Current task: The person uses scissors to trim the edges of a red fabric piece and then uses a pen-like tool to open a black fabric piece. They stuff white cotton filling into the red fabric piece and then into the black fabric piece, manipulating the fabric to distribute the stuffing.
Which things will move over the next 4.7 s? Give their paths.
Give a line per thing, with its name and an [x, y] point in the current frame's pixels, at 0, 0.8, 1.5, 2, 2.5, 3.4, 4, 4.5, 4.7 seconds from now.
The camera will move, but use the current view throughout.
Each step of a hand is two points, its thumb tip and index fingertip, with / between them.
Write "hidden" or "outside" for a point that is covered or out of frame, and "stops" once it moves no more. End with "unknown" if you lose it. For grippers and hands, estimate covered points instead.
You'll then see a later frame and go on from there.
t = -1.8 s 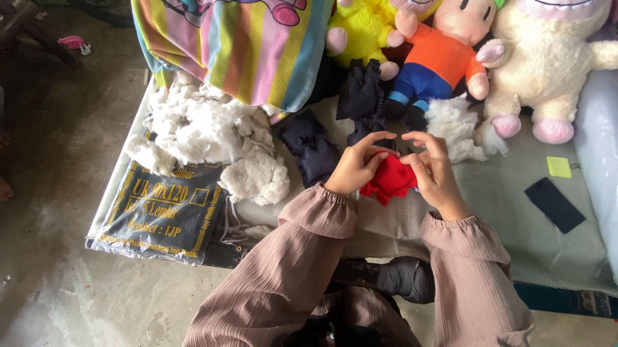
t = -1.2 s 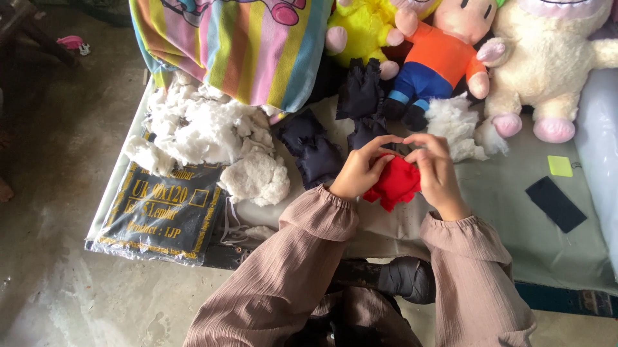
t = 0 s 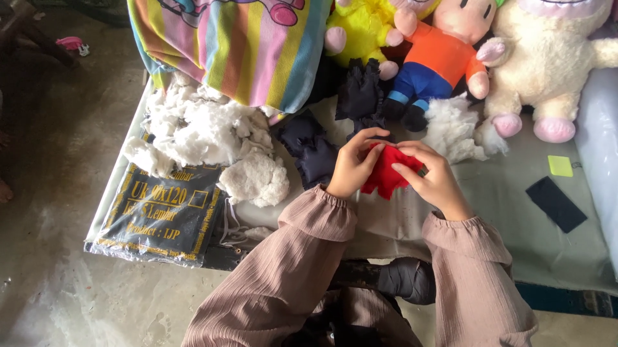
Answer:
left hand: [381, 146]/[389, 130] [392, 159]/[391, 156] [390, 153]/[389, 148] [386, 149]/[382, 149] [398, 156]/[388, 142] [394, 153]/[389, 149] [398, 158]/[390, 149] stops
right hand: [393, 165]/[393, 154] [394, 169]/[396, 163] [401, 156]/[400, 153] [397, 156]/[399, 153] [395, 158]/[400, 154] [393, 158]/[402, 139] [405, 152]/[403, 154] [409, 149]/[389, 154] [429, 140]/[400, 150]

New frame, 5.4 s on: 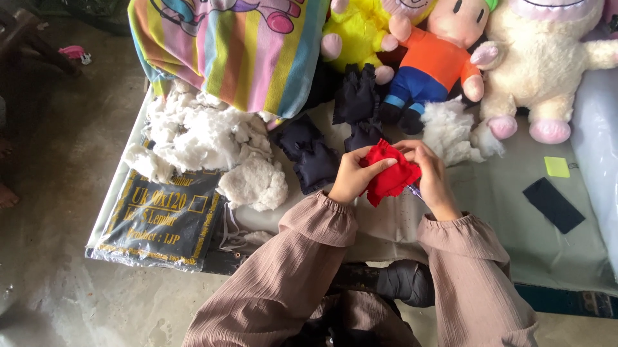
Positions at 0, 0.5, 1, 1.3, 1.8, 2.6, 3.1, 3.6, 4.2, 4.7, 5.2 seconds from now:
red stuffed fabric pouch: [390, 171] [385, 170] [385, 166] [406, 136] [392, 135] [394, 135] [400, 135] [393, 137] [391, 136] [368, 115] [321, 103]
left hand: [397, 161]/[388, 150] [394, 159]/[388, 150] [391, 158]/[388, 143] [387, 150]/[376, 129] [394, 157]/[382, 143] [390, 157]/[381, 136] [386, 155]/[380, 137] [388, 156]/[379, 134] [393, 156]/[379, 129] [361, 135]/[345, 123] [314, 122]/[303, 114]
right hand: [421, 146]/[393, 157] [399, 159]/[397, 149] [396, 160]/[398, 158] [411, 150]/[414, 146] [398, 158]/[409, 154] [398, 156]/[400, 160] [402, 155]/[405, 158] [395, 157]/[398, 161] [396, 156]/[396, 165] [403, 152]/[396, 148] [402, 154]/[395, 153]

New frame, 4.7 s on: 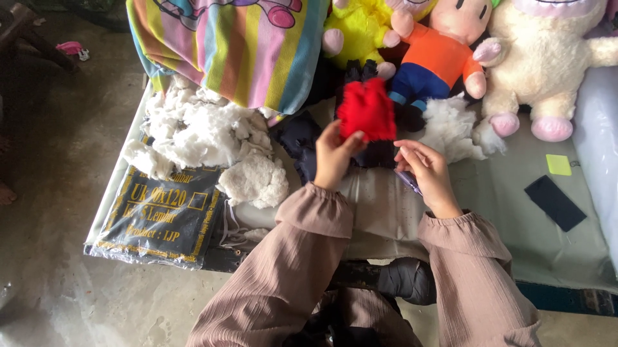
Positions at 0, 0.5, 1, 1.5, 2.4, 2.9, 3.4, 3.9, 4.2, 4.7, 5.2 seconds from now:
red stuffed fabric pouch: [367, 111] [319, 99] stops
black stuffed fabric pouch: [374, 152] [374, 152] [374, 152] [372, 145] [388, 163] [389, 160] [386, 165] [391, 134] [366, 151] [382, 167] [382, 167]
black stuffed fabric pouch: [308, 165] [308, 165] [308, 165] [308, 165] [308, 165] [308, 165] [308, 165] [297, 168] [302, 170] [333, 136] [391, 137]
left hand: [360, 131]/[343, 119] [312, 118]/[301, 110] [318, 120]/[303, 110] [351, 142]/[368, 131] [387, 150]/[387, 149] [390, 145]/[387, 145] [388, 152]/[384, 147] [343, 156]/[331, 142] [331, 167]/[334, 150] [338, 147]/[343, 117] [379, 145]/[370, 126]
right hand: [402, 147]/[396, 144] [401, 150]/[394, 149] [398, 151]/[392, 151] [385, 166]/[375, 160] [400, 152]/[403, 146] [401, 148]/[404, 144] [402, 153]/[404, 150] [401, 150]/[409, 146] [374, 176]/[376, 172] [384, 161]/[380, 162] [393, 156]/[394, 146]

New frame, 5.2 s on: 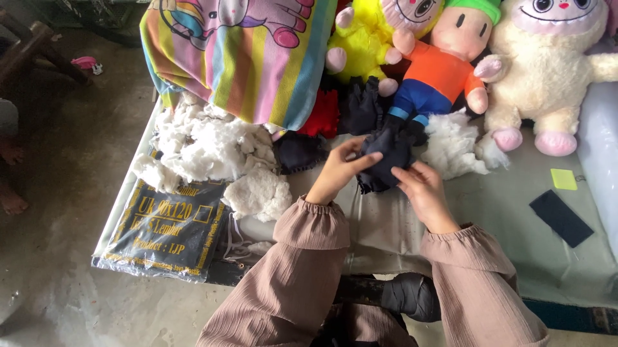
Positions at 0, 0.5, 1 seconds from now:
left hand: [380, 157]/[372, 139] [382, 168]/[375, 154] [386, 174]/[383, 158]
right hand: [394, 168]/[395, 158] [401, 165]/[415, 141] [394, 169]/[403, 156]

